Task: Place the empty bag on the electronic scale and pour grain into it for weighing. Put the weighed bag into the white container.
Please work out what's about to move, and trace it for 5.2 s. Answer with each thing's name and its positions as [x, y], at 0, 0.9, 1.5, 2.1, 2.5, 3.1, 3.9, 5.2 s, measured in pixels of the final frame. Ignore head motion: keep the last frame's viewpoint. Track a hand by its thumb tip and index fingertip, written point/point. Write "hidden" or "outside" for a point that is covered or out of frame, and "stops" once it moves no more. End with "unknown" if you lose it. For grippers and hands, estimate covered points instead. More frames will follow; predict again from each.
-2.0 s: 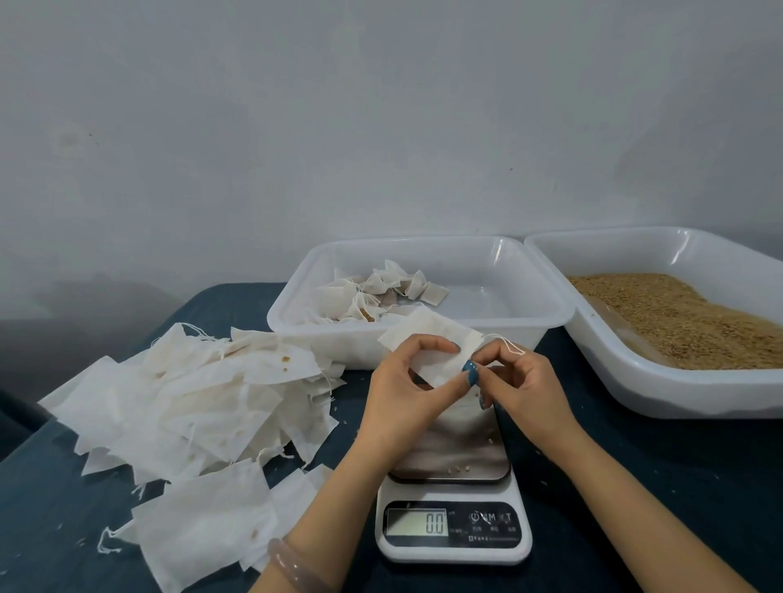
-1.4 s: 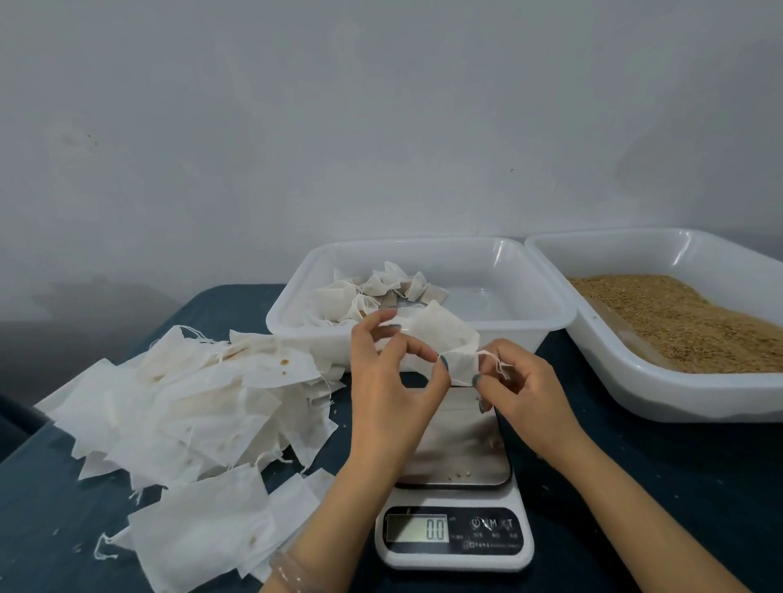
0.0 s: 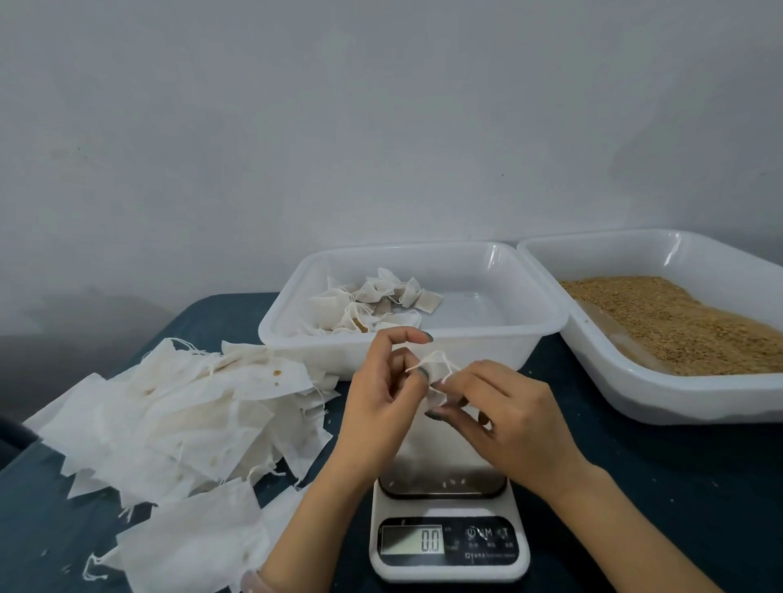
white drawstring bag: [433, 377] [421, 390] [420, 389] [420, 390] [419, 392] [413, 386] [377, 386] [393, 407]
clear plastic scoop: [615, 339] [615, 339] [613, 334] [631, 305] [613, 326] [615, 291] [470, 343] [450, 342]
left hand: [422, 374]/[429, 340] [444, 403]/[440, 385] [444, 399]/[435, 388] [443, 402]/[434, 393] [441, 401]/[435, 392] [436, 396]/[431, 387] [393, 402]/[396, 381] [422, 409]/[416, 384]
right hand: [430, 400]/[439, 384] [438, 389]/[434, 369] [631, 340]/[646, 347] [650, 339]/[650, 325] [634, 343]/[623, 329] [623, 306]/[629, 334] [540, 331]/[509, 317] [520, 288]/[492, 270]

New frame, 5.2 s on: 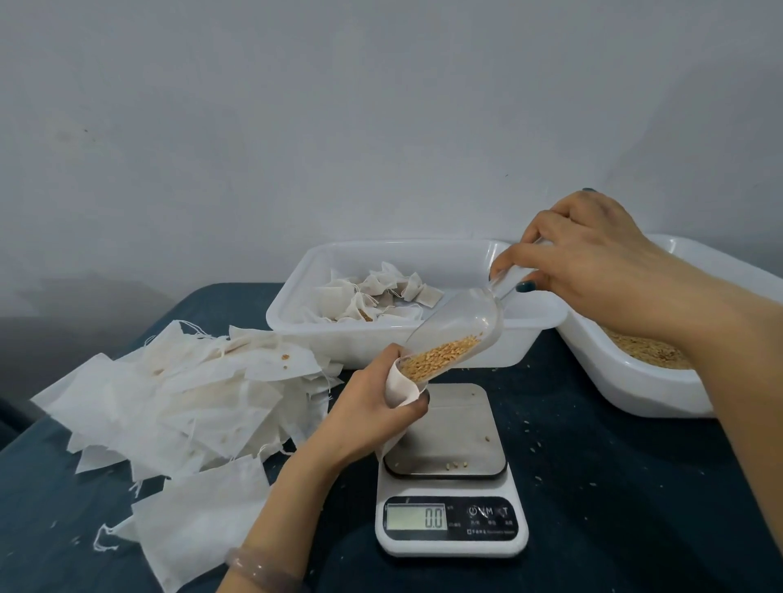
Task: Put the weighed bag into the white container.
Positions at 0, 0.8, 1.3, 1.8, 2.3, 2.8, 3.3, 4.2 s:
white drawstring bag: [400, 391] [387, 387] [419, 383] [429, 401] [417, 403] [417, 403] [421, 390] hidden
clear plastic scoop: [458, 330] [502, 283] [616, 335] stops
left hand: [429, 393]/[423, 370] [393, 354]/[395, 373] [433, 326]/[445, 347] [423, 349]/[439, 362] [404, 348]/[407, 355] [387, 349]/[386, 370] [412, 345]/[437, 346] [313, 302]/[316, 319]
right hand: [525, 281]/[499, 263] [562, 302]/[541, 294] [636, 338]/[656, 357] [455, 339]/[464, 357] [484, 367]/[500, 398] [485, 368]/[499, 400] [484, 370]/[502, 400] [481, 372]/[491, 399]

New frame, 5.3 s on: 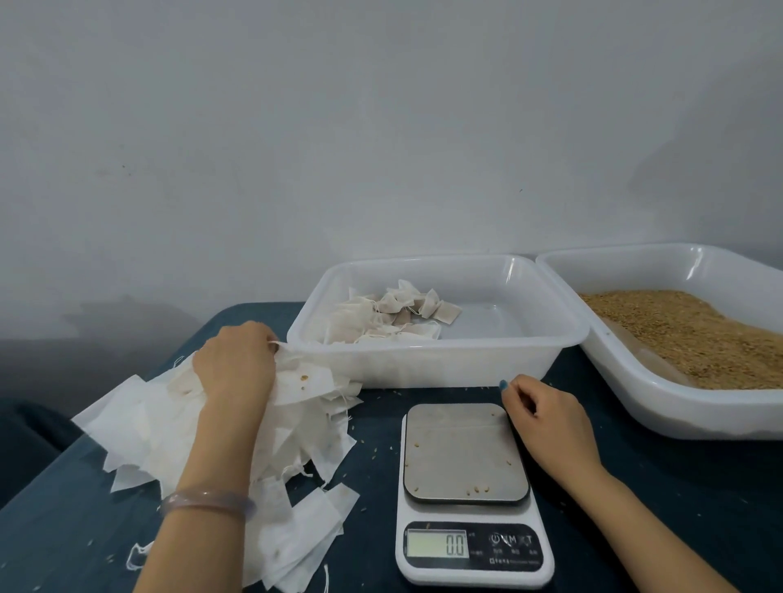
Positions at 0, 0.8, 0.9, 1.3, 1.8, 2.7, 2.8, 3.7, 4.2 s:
white drawstring bag: [276, 347] [462, 389] [463, 393] [459, 387] [462, 382] [465, 391] [465, 391] [469, 395] [472, 397]
left hand: [251, 347]/[268, 343] [444, 372]/[442, 383] [446, 376]/[442, 387] [429, 363]/[427, 373] [438, 390]/[449, 381] [434, 401]/[470, 364] [432, 403]/[470, 364] [439, 408]/[472, 366] [449, 407]/[474, 376]
right hand: [505, 388]/[521, 418] [500, 370]/[476, 381] [484, 383]/[474, 377] [485, 382]/[488, 386] [481, 380]/[466, 385] [484, 392]/[471, 388] [486, 396]/[473, 385] [485, 390]/[485, 381] [483, 401]/[491, 391]

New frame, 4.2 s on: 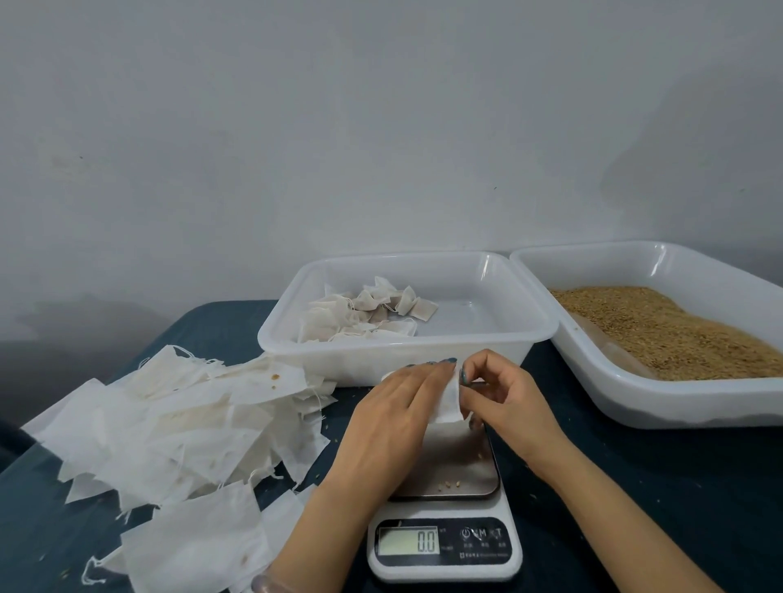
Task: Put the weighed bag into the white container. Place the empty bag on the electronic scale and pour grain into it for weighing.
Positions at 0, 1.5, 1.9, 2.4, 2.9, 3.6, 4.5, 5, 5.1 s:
clear plastic scoop: [609, 345] [609, 345] [609, 345] [609, 345] [609, 345] [601, 339] [598, 334] [602, 315] [591, 305]
white drawstring bag: [444, 394] [423, 398] [421, 400] [415, 396] [415, 394] [409, 396] stops
left hand: [421, 404]/[446, 372] [437, 426]/[434, 379] [450, 424]/[440, 409] [427, 420]/[418, 394] [422, 415]/[414, 397] [420, 417]/[406, 394] [423, 419]/[407, 394] [431, 420]/[413, 396] [431, 414]/[413, 394]
right hand: [456, 397]/[463, 387] [423, 413]/[443, 403] [436, 399]/[434, 393] [424, 408]/[430, 405] [497, 352]/[476, 358] [614, 351]/[629, 366] [605, 342]/[613, 341] [601, 329]/[613, 342] [599, 321]/[609, 347]

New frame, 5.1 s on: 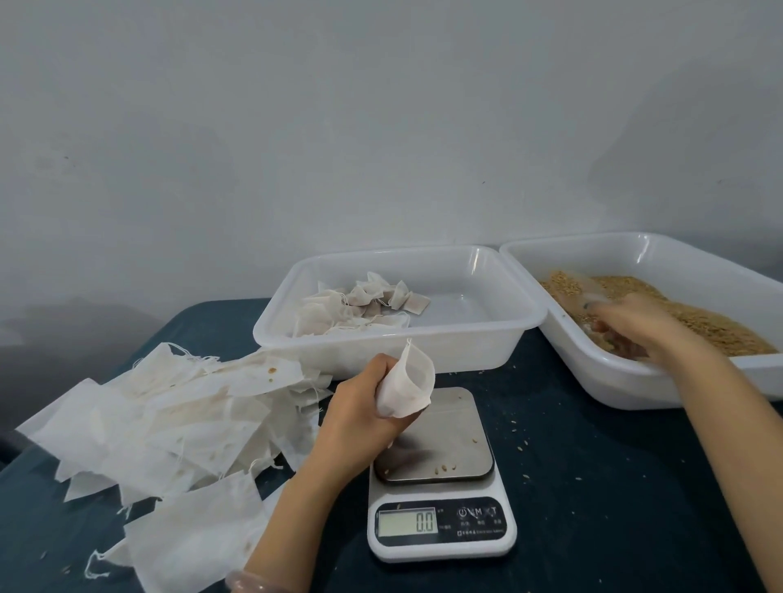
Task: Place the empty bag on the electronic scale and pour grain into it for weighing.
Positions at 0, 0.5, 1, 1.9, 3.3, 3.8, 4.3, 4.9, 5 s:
clear plastic scoop: [577, 293] [490, 271] [450, 343] [439, 338] [590, 328] stops
white drawstring bag: [404, 385] [381, 374] [374, 373] [393, 388] [382, 382] [441, 380] [421, 410] stops
left hand: [427, 400]/[408, 382] [400, 386]/[382, 376] [389, 388]/[371, 376] [422, 397]/[403, 379] [381, 349]/[394, 353] [415, 352]/[434, 354] [370, 352]/[398, 358] [375, 353]/[391, 365] [384, 360]/[389, 368]
right hand: [586, 309]/[596, 333] [539, 293]/[524, 297] [520, 325]/[490, 317] [499, 289]/[471, 275] [606, 337]/[624, 348] [456, 345]/[443, 360] [472, 366]/[491, 397] stops

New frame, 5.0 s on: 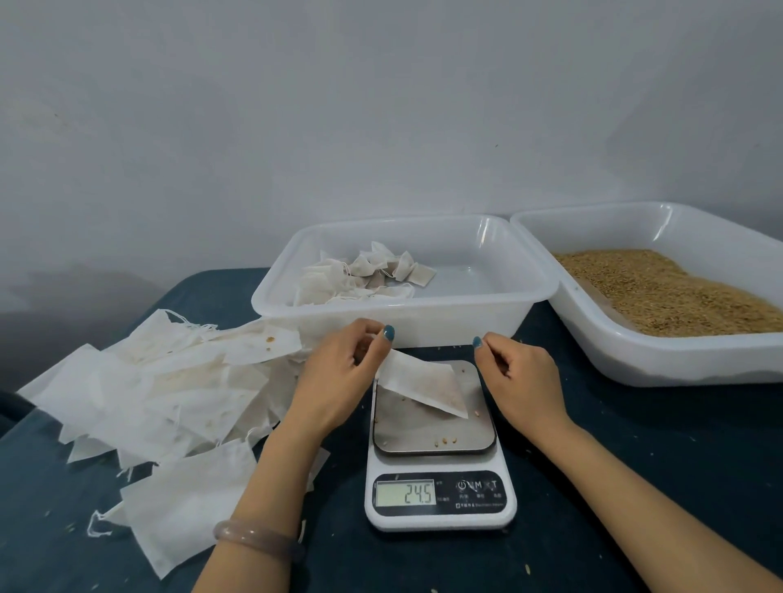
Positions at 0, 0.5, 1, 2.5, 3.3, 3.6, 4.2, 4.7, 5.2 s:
white drawstring bag: [422, 381] [432, 372] [381, 263] hidden hidden hidden hidden hidden hidden
white drawstring bag: [261, 344] [261, 344] [261, 344] [308, 300] [379, 300] [424, 331] [439, 347] [431, 349] [420, 358]
left hand: [385, 330]/[391, 339] [418, 341]/[431, 342] [384, 250]/[401, 238] [272, 289]/[274, 304] [366, 318]/[377, 310] [417, 348]/[433, 339] [489, 402]/[449, 294] [440, 369]/[435, 351] [440, 368]/[425, 349]
right hand: [476, 344]/[498, 376] [475, 344]/[498, 376] [475, 345]/[498, 377] [472, 347]/[497, 379] [446, 337]/[430, 345] [459, 322]/[448, 340] [461, 335]/[467, 349] [465, 341]/[467, 355] [423, 383]/[428, 349]

